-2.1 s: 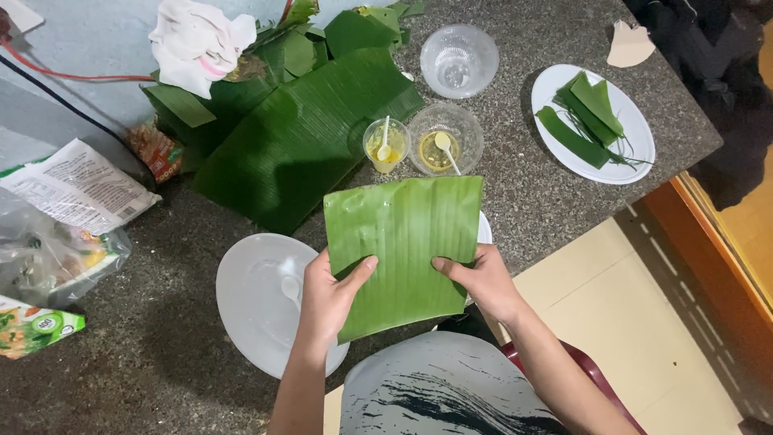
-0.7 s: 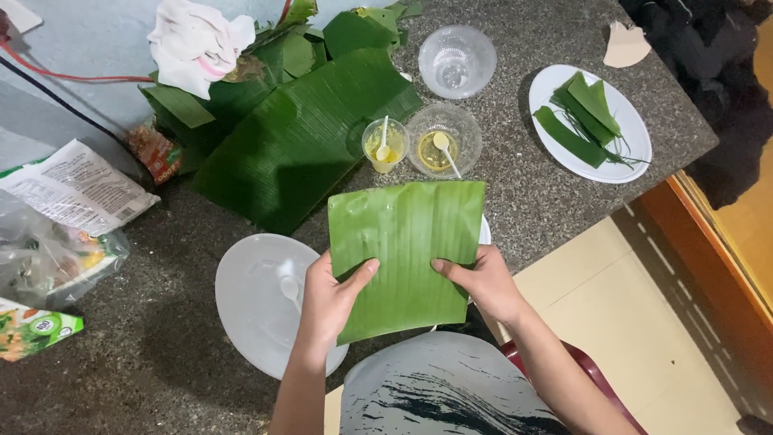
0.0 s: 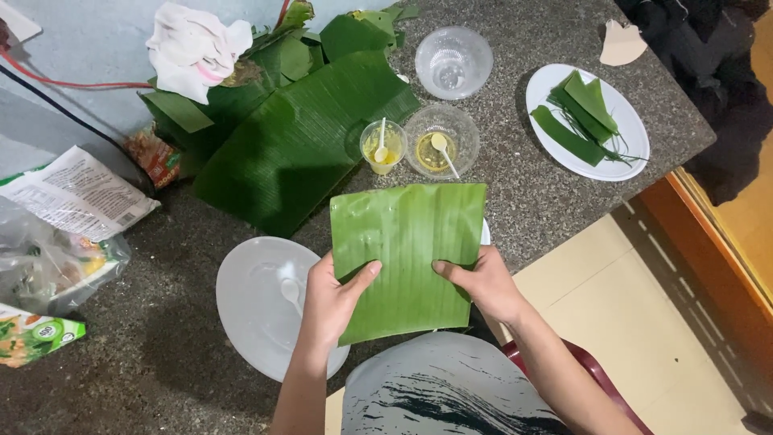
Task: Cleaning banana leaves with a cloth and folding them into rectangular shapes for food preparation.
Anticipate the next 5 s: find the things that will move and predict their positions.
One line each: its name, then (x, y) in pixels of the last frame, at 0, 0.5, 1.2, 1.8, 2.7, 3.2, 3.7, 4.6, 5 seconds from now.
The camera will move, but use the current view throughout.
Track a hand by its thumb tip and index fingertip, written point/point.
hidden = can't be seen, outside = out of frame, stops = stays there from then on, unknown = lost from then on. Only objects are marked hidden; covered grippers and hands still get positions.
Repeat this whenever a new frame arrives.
banana leaf piece: (406, 261) (406, 257) (405, 259) (346, 255) (208, 257) (342, 258) (410, 257) (418, 260) (417, 264)
narrow banana leaf strip: hidden hidden hidden (464, 262) (471, 240) (449, 235) (468, 207) stops
left hand: (375, 261)/(372, 251) (378, 262)/(373, 251) (379, 264)/(374, 250) (348, 255)/(332, 245) (223, 274)/(196, 282) (344, 260)/(327, 250) (408, 263)/(405, 244) (419, 272)/(417, 253) (412, 276)/(413, 258)
right hand: (437, 272)/(436, 262) (439, 267)/(439, 260) (426, 267)/(427, 256) (458, 269)/(449, 261) (468, 229)/(472, 226) (457, 228)/(462, 220) (418, 267)/(416, 253) (428, 278)/(427, 261) (421, 279)/(419, 262)

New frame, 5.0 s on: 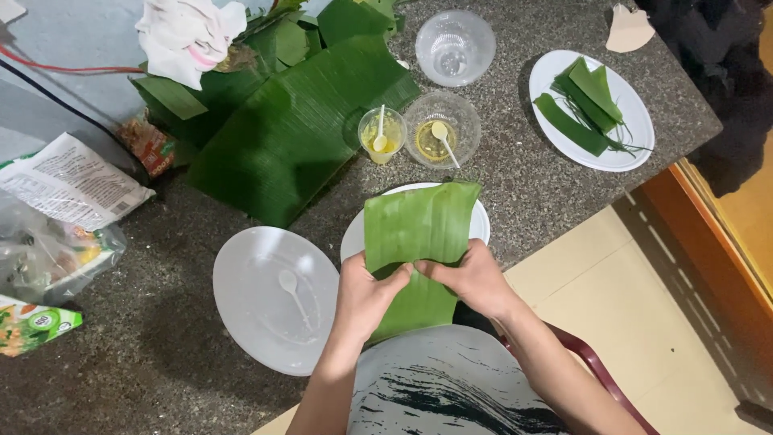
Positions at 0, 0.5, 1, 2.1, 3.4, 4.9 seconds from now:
banana leaf piece: (417, 256) (416, 263) (416, 263) (405, 253) (416, 256) (357, 246)
left hand: (411, 269)/(412, 251) (417, 268)/(418, 254) (422, 268)/(420, 256) (403, 256)/(403, 243) (413, 268)/(412, 250) (381, 239)/(373, 239)
right hand: (421, 271)/(418, 254) (415, 269)/(413, 252) (416, 272)/(414, 251) (419, 263)/(415, 249) (420, 273)/(417, 252) (458, 236)/(472, 215)

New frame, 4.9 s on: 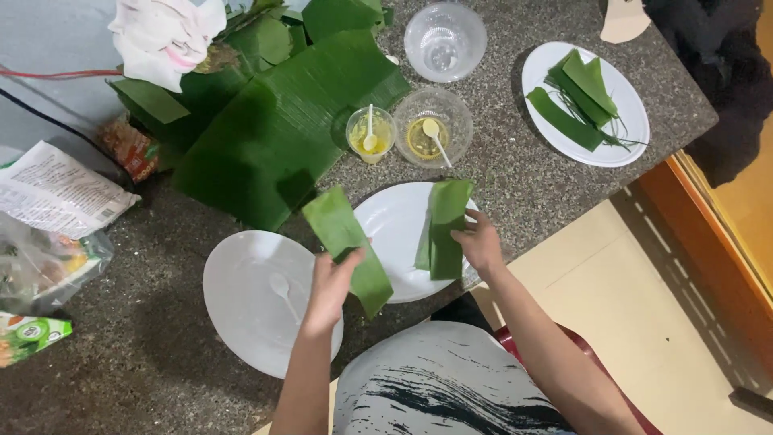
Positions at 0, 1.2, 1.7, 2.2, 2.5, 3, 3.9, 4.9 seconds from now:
banana leaf piece: (348, 249) (442, 254) (461, 248) (491, 291) (433, 367) (442, 320) (476, 265) (458, 287)
banana leaf strip: (448, 228) (445, 203) stops
left hand: (371, 242)/(364, 241) (434, 228)/(442, 226) (448, 225)/(464, 213) (486, 256)/(474, 283) (423, 320)/(411, 353) (423, 274)/(404, 315) (458, 221)/(443, 259) (443, 239)/(419, 277)
right hand: (451, 235)/(466, 213) (472, 234)/(458, 228) (486, 226)/(472, 202) (492, 259)/(487, 258) (435, 318)/(432, 317) (442, 276)/(440, 278) (477, 221)/(482, 234) (474, 236)/(478, 257)

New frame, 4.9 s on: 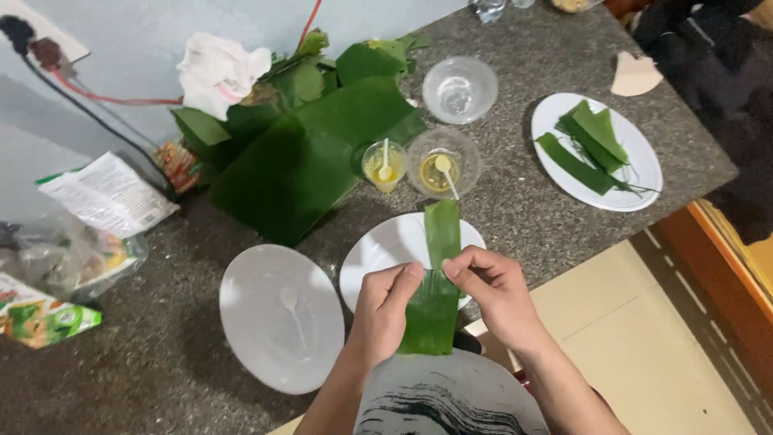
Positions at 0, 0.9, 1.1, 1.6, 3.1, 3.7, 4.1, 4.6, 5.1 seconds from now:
banana leaf piece: (430, 311) (429, 308) (438, 306) (438, 312) (456, 318) (470, 335) (468, 336) (482, 339) (488, 341)
left hand: (418, 263)/(394, 297) (406, 274)/(404, 299) (414, 278)/(407, 312) (436, 301)/(439, 297) (453, 291)/(452, 299) (476, 306)/(471, 312) (455, 293)/(446, 322) (479, 312)/(455, 339) (479, 298)/(475, 322)
right hand: (449, 264)/(453, 284) (433, 310)/(425, 271) (454, 274)/(434, 259) (480, 258)/(462, 238) (470, 294)/(468, 293) (483, 303)/(481, 302) (493, 300)/(492, 306) (499, 302)/(492, 303) (506, 306)/(505, 319)

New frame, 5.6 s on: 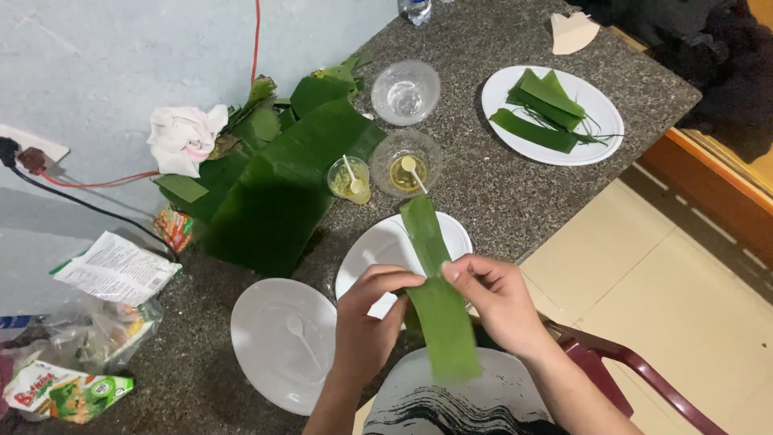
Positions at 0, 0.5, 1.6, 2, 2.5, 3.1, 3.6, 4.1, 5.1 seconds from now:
banana leaf piece: (444, 324) (425, 279) (455, 328) (456, 325) (446, 308) (434, 314) (435, 298) (439, 305) (455, 322)
left hand: (412, 294)/(418, 285) (417, 294)/(407, 246) (427, 292)/(431, 307) (437, 293)/(440, 301) (411, 282)/(415, 294) (416, 286)/(424, 280) (400, 290)/(414, 285) (421, 288)/(425, 297) (431, 292)/(432, 310)
right hand: (447, 270)/(448, 292) (443, 276)/(449, 284) (455, 288)/(457, 292) (455, 288)/(452, 297) (455, 272)/(453, 282) (446, 279)/(439, 247) (430, 315)/(414, 276) (443, 298)/(448, 301) (450, 297)/(444, 297)

